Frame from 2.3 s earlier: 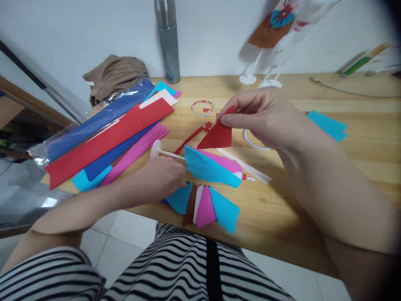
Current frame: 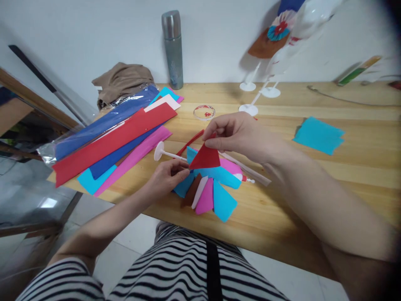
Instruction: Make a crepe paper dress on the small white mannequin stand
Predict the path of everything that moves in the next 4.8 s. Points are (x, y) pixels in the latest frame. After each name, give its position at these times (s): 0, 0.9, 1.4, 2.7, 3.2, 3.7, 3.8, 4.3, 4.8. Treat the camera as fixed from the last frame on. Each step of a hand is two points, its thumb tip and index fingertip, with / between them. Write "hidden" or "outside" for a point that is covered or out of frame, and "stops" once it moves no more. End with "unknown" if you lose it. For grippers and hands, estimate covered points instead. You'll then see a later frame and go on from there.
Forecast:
red folded crepe paper triangle: (206, 157) (204, 181) (229, 172) (295, 134) (212, 171) (203, 180) (206, 183) (198, 182) (202, 188)
multicoloured fan of crepe paper petals: (202, 193) (199, 199) (208, 204) (202, 143) (198, 151) (194, 166) (193, 167) (195, 167) (202, 162)
dark blue folded crepe paper triangle: hidden (171, 184) hidden (189, 123) (189, 152) (189, 178) (188, 179) (191, 178) (191, 172)
left hand: (193, 172)/(194, 170) (190, 167)/(187, 176) (196, 191)/(184, 195) (199, 126)/(188, 136) (196, 134)/(192, 146) (192, 126)/(202, 164) (191, 125)/(198, 164) (197, 133)/(203, 165) (207, 155)/(201, 164)
right hand: (201, 145)/(205, 143) (205, 166)/(205, 167) (227, 155)/(232, 159) (281, 106)/(276, 109) (213, 151)/(217, 153) (207, 166)/(208, 176) (204, 168)/(204, 179) (200, 168)/(203, 180) (207, 171)/(209, 175)

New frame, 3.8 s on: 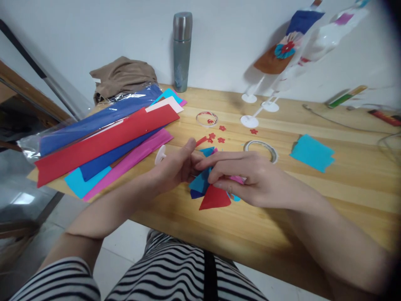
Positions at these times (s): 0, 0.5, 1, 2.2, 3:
red folded crepe paper triangle: (215, 198) (206, 196) (210, 203) (250, 207) (216, 189)
multicoloured fan of crepe paper petals: (202, 180) (203, 179) (211, 174) (219, 171) (211, 170)
dark blue folded crepe paper triangle: (196, 193) (199, 191) (199, 184) (199, 176) (199, 178)
left hand: (202, 134)/(205, 175) (206, 142)/(210, 176) (216, 166)/(207, 175) (208, 168)/(203, 170) (208, 170)/(202, 177)
right hand: (213, 181)/(212, 193) (210, 182)/(211, 194) (216, 185)/(218, 189) (238, 189)/(244, 192) (216, 175)/(224, 180)

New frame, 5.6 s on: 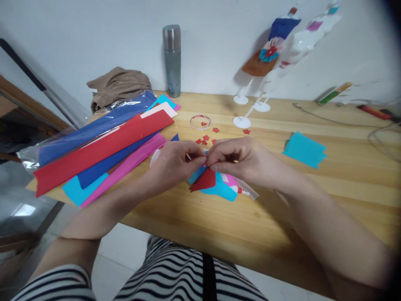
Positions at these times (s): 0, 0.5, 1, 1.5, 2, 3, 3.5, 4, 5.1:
red folded crepe paper triangle: (206, 180) (207, 182) (209, 184) (203, 189) (193, 173) (193, 176) (191, 175) (180, 163) (182, 163)
multicoloured fan of crepe paper petals: (197, 173) (200, 172) (200, 172) (198, 170) (200, 160) (200, 162) (205, 168) (196, 160) (198, 161)
left hand: (203, 160)/(205, 162) (207, 156)/(198, 162) (205, 157)/(196, 161) (204, 156)/(196, 161) (207, 156)/(200, 163) (203, 154)/(201, 164) (202, 161)/(193, 161) (190, 146)/(182, 148) (189, 148)/(184, 151)

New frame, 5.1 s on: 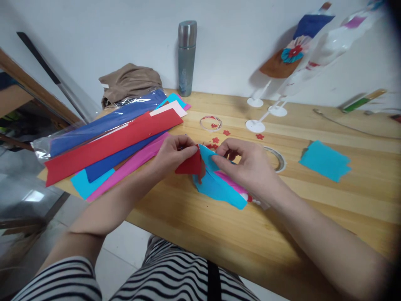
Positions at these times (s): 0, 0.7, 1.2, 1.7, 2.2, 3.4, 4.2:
red folded crepe paper triangle: (191, 165) (192, 165) (190, 166) (181, 170) (182, 176) (170, 182) (175, 183)
multicoloured fan of crepe paper petals: (208, 164) (212, 166) (208, 169) (201, 174) (211, 178) (197, 202) (194, 200)
left hand: (199, 149)/(194, 152) (203, 151)/(196, 154) (200, 150)/(193, 152) (187, 153)/(181, 156) (196, 161)/(189, 164) (185, 165)/(173, 171) (191, 167)/(184, 174)
right hand: (212, 157)/(220, 162) (212, 147)/(217, 162) (205, 153)/(213, 164) (234, 125)/(214, 138) (211, 168)/(202, 156) (200, 170)/(198, 173) (205, 171)/(209, 181)

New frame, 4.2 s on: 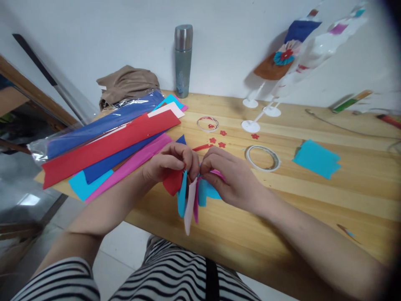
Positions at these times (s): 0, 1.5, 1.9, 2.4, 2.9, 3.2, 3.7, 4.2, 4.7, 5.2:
multicoloured fan of crepe paper petals: (191, 198) (204, 179) (207, 178) (205, 180) (208, 178) (205, 174) (207, 173) (205, 167) (206, 174) (202, 171)
left hand: (188, 166)/(181, 173) (208, 158)/(199, 157) (204, 158)/(196, 157) (203, 157)/(196, 159) (204, 157)/(196, 159) (202, 156)/(195, 156) (211, 162)/(197, 155) (209, 157)/(191, 154) (210, 159)/(192, 153) (206, 159)/(191, 152)
right hand: (202, 170)/(206, 179) (223, 172)/(230, 173) (223, 169)/(229, 171) (220, 173)/(230, 174) (219, 165)/(227, 166) (216, 164)/(226, 165) (221, 161)/(226, 162) (216, 159)/(229, 162) (217, 164)/(231, 164) (215, 163)/(230, 169)

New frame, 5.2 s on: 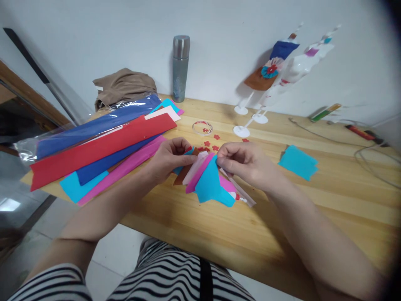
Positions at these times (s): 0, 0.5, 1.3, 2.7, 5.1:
multicoloured fan of crepe paper petals: (198, 171) (198, 171) (195, 150) (187, 129) (186, 225)
left hand: (202, 160)/(188, 154) (201, 158)/(187, 153) (197, 135)/(187, 136) (179, 129)/(174, 125) unknown
right hand: (210, 164)/(224, 170) (211, 162)/(225, 174) (209, 144)/(214, 149) (199, 124)/(192, 124) (205, 213)/(207, 225)

